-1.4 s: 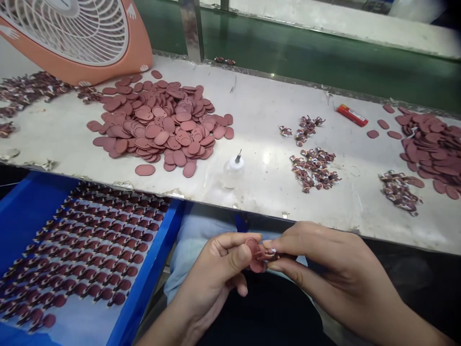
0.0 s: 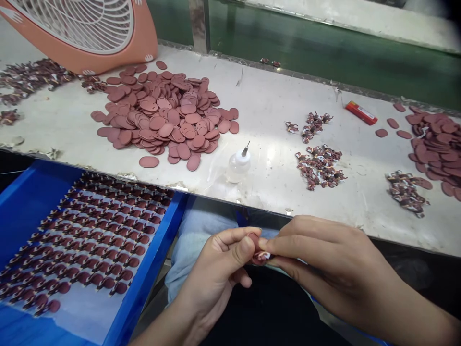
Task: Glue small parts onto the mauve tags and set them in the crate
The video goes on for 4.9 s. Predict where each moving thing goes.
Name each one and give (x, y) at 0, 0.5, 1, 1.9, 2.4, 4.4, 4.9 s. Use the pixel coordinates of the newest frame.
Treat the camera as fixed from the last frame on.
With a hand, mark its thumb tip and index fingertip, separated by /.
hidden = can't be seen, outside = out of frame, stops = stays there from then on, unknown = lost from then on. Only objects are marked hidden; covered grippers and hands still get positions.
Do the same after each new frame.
mauve oval tag: (254, 249) (261, 266) (255, 258) (251, 257) (236, 245) (58, 304) (63, 302)
small brown and white figurine part: (262, 256) hidden hidden (260, 264) (244, 245) (44, 306) (50, 302)
left hand: (257, 236)/(259, 234) (273, 273)/(269, 254) (261, 254)/(264, 246) (250, 242)/(259, 242) (230, 227)/(243, 235) (63, 300)/(59, 303) (68, 297)/(65, 301)

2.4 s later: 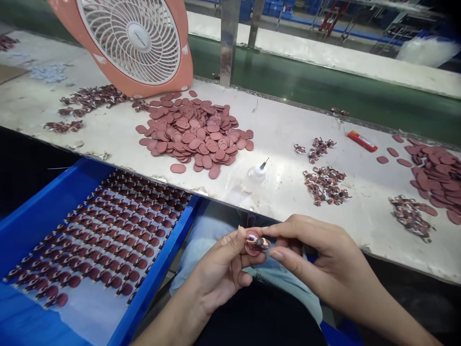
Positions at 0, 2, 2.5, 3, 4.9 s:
mauve oval tag: (252, 243) (71, 295) (75, 294) hidden hidden
small brown and white figurine part: (259, 244) (59, 295) (63, 292) hidden hidden
left hand: (248, 227)/(258, 236) (76, 292)/(71, 295) (80, 289)/(75, 294) (167, 211)/(164, 197) (209, 216)/(216, 206)

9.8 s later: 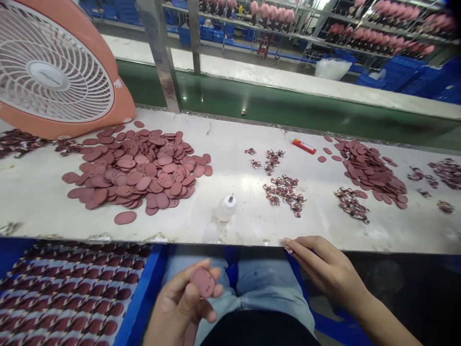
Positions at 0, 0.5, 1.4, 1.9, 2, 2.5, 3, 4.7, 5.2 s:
mauve oval tag: (202, 283) (226, 304) (233, 301) (239, 313) (240, 314) (238, 310) (229, 298) (218, 336) (218, 334)
small brown and white figurine part: (289, 249) (233, 301) (230, 317) (232, 333) (233, 339) (234, 335) (221, 312) hidden hidden
left hand: (204, 281)/(206, 263) (214, 293)/(232, 301) (220, 296)/(233, 302) (222, 309)/(235, 304) (223, 313)/(237, 305) (225, 313)/(237, 309) (205, 299)/(227, 300) outside/(209, 329) outside/(211, 328)
right hand: (298, 253)/(285, 242) (237, 313)/(229, 304) (241, 322)/(225, 318) (244, 333)/(223, 337) (245, 337)/(221, 345) (244, 331)/(228, 338) (230, 328)/(216, 299) unknown

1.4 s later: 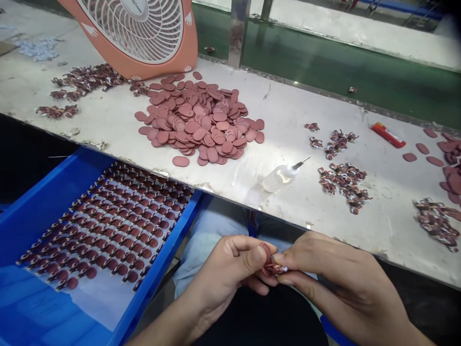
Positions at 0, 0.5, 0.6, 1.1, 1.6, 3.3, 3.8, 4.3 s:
mauve oval tag: (265, 259) (271, 269) (273, 271) (271, 267) (263, 255) (255, 278) stops
small brown and white figurine part: (277, 268) (280, 281) (282, 286) (279, 283) (267, 261) hidden hidden (270, 308)
left hand: (269, 248)/(274, 258) (273, 258)/(278, 260) (274, 262)/(280, 262) (275, 263)/(280, 265) (254, 244)/(270, 254) (249, 284)/(259, 269) (255, 282)/(262, 268) (261, 283)/(267, 270)
right hand: (285, 277)/(276, 266) (288, 286)/(277, 280) (289, 289)/(275, 285) (287, 285)/(277, 283) (274, 276)/(269, 248) unknown

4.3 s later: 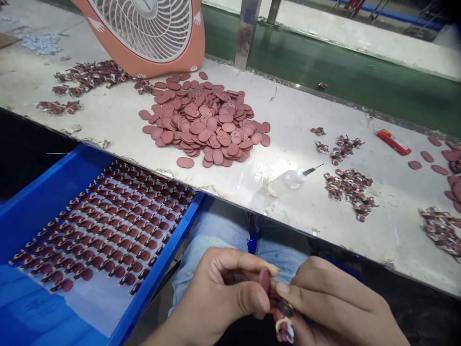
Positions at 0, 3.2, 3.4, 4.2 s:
clear glue bottle with needle tip: (286, 183) (286, 183) (286, 183) (304, 230)
mauve oval tag: (264, 284) (86, 283) hidden hidden

